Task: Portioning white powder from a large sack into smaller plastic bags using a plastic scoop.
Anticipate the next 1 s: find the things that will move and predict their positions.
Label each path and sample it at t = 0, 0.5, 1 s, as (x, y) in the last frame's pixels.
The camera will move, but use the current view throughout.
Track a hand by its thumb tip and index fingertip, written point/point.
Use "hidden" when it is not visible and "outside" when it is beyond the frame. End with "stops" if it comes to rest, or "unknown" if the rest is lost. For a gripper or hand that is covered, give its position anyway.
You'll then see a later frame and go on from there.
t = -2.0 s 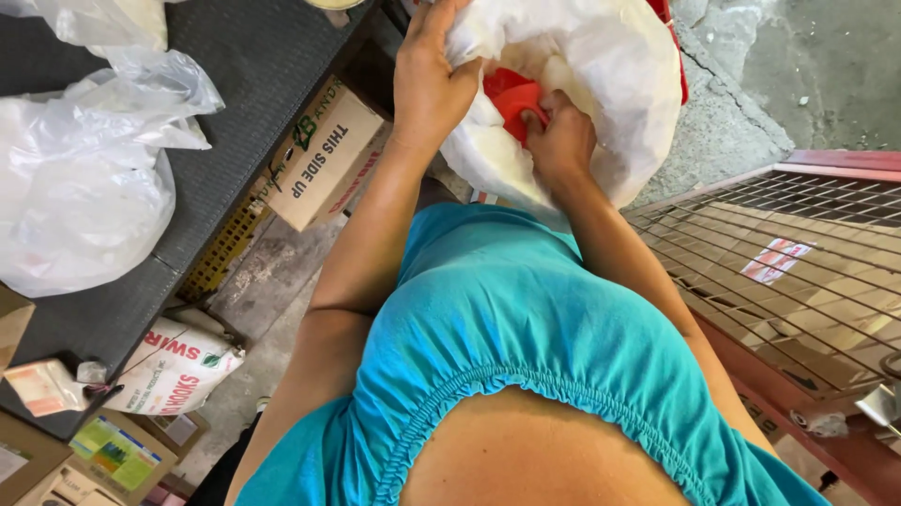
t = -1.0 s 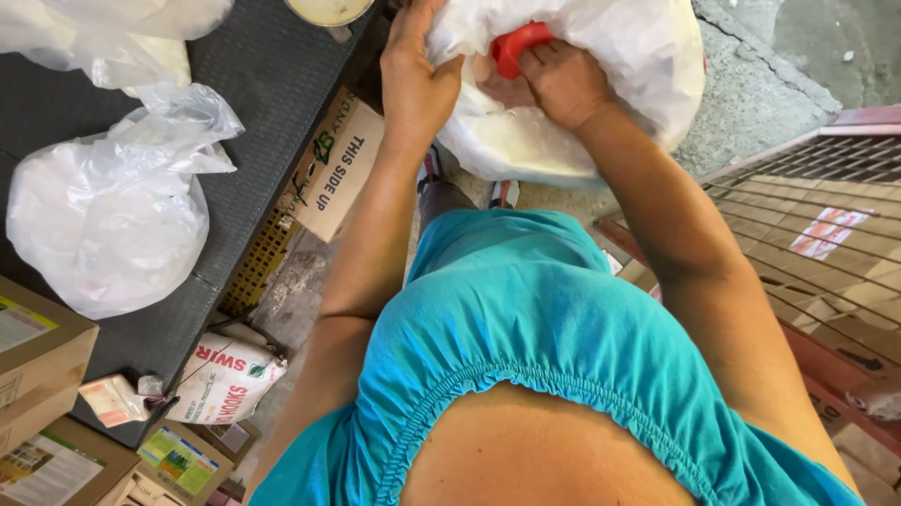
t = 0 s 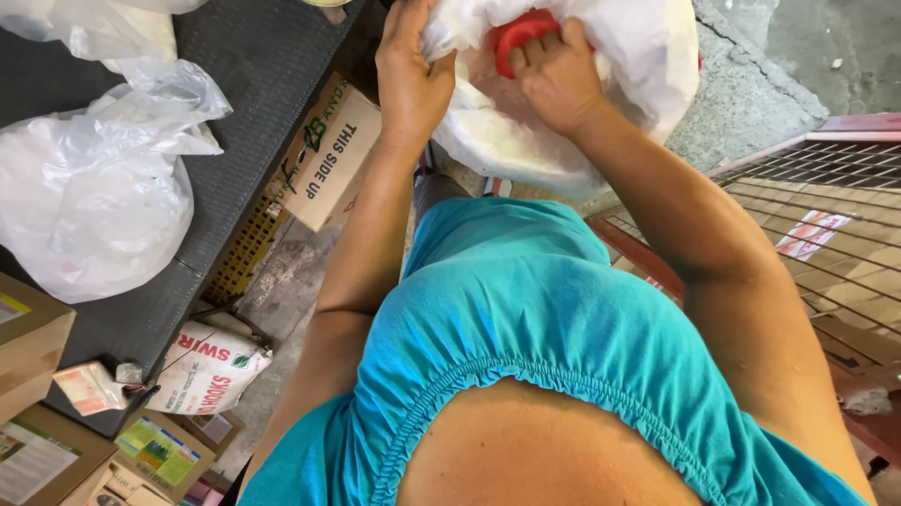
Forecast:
red plastic scoop: (524, 38) (508, 80) (522, 81)
left hand: (447, 51)/outside (456, 55)/outside (490, 66)/outside
right hand: (530, 69)/(529, 51) (526, 97)/(526, 84) (516, 93)/(531, 88)

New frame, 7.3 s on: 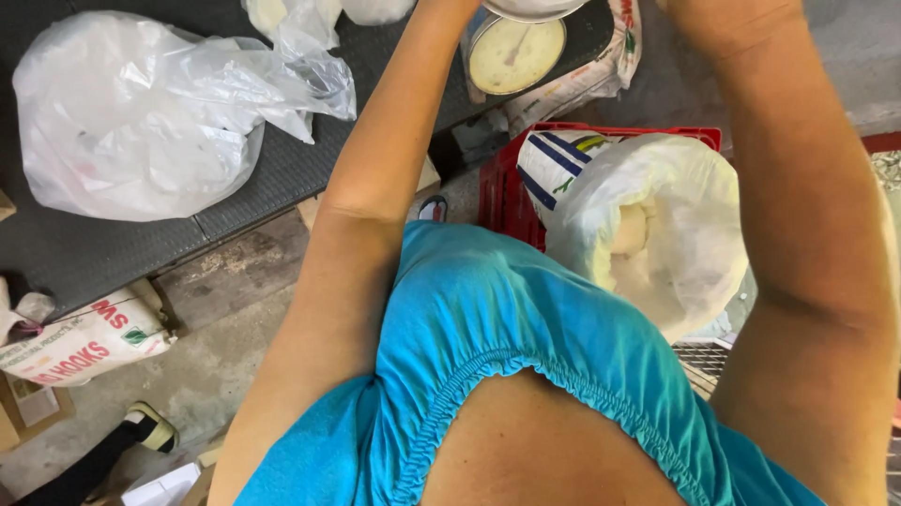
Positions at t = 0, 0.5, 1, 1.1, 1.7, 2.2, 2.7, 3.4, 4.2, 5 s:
red plastic scoop: hidden hidden (769, 335) (750, 335) (605, 267) (625, 264) (618, 256) (591, 238) (600, 270) (592, 251)

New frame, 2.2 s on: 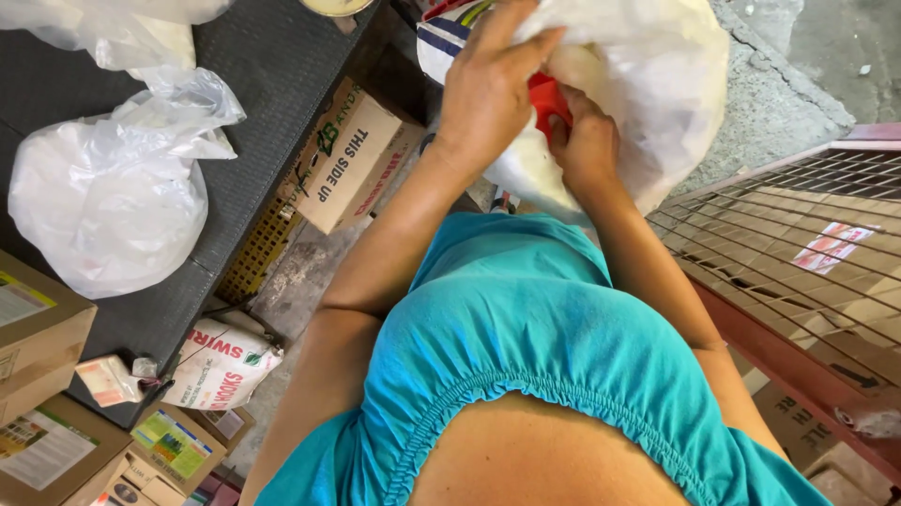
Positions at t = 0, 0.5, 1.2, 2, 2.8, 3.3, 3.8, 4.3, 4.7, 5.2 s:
red plastic scoop: (548, 103) (536, 98) (502, 95) (533, 124) (514, 107) (519, 118) (515, 109) (515, 106) (511, 98) (518, 103)
left hand: (517, 70)/(557, 30) (466, 56)/(504, 4) (456, 101)/(492, 45) (456, 111)/(490, 56) stops
right hand: (555, 117)/(560, 80) (555, 124)/(557, 84) (528, 115)/(527, 80) (551, 151)/(554, 112) (527, 133)/(533, 89) (521, 143)/(539, 136) (513, 123)/(525, 125) (516, 119)/(520, 140) (510, 119)/(524, 130) (521, 125)/(535, 136)

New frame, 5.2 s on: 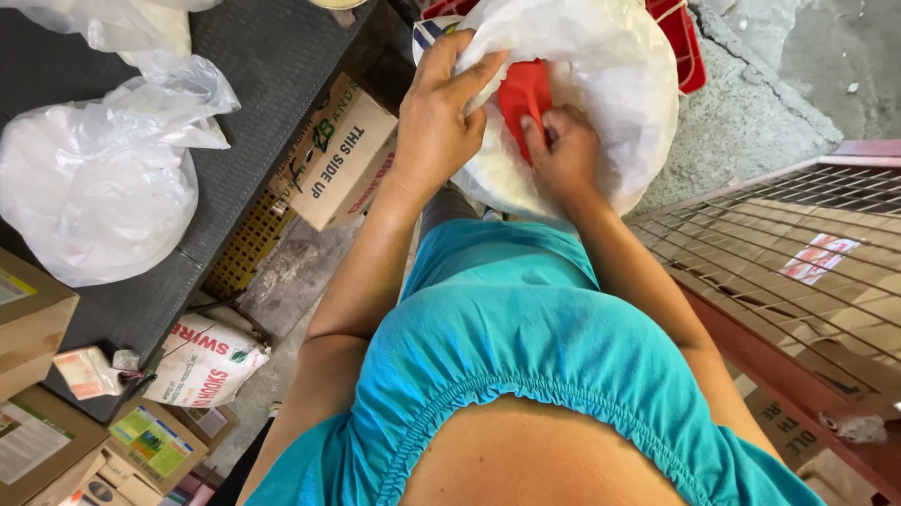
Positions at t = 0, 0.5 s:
red plastic scoop: (525, 98) (566, 155)
left hand: (468, 105)/(503, 51) (488, 63)/(487, 9)
right hand: (527, 121)/(541, 133) (587, 228)/(608, 248)

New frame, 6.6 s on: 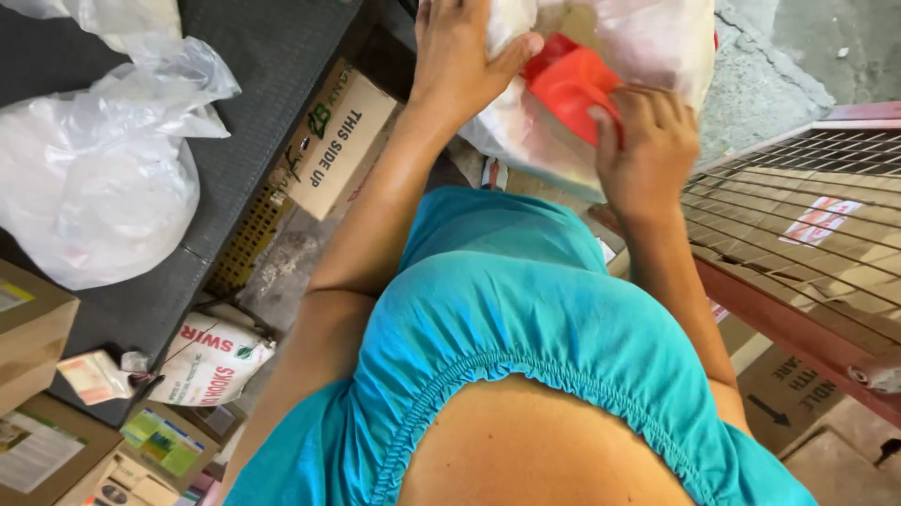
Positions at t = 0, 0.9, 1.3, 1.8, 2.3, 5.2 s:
red plastic scoop: (573, 87) (524, 66) (526, 71) (552, 93) (602, 99) outside
right hand: (604, 114)/(619, 99) (531, 89)/(559, 57) (526, 90)/(546, 75) (567, 133)/(591, 126) (628, 162)/(653, 169) outside

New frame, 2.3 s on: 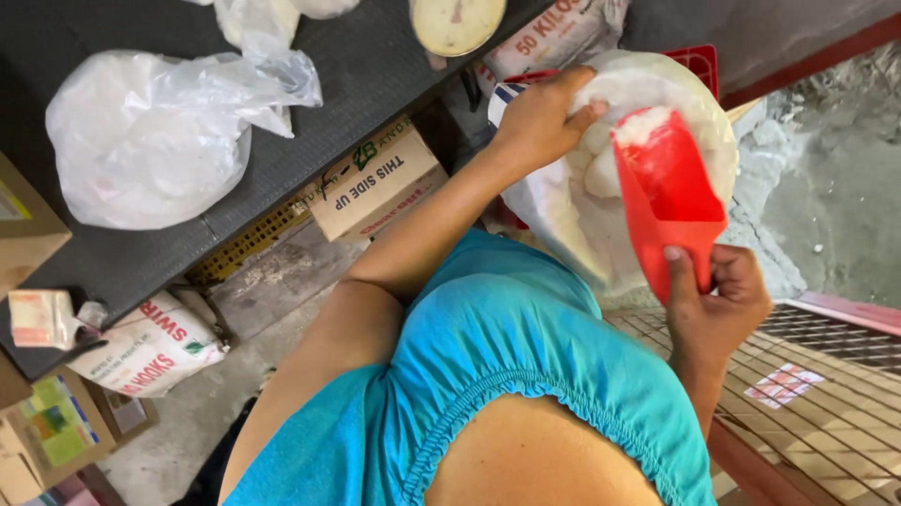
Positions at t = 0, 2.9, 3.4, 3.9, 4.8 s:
red plastic scoop: (667, 194) outside outside outside outside
right hand: (677, 248)/(695, 259) outside outside outside (805, 57)/(831, 72)

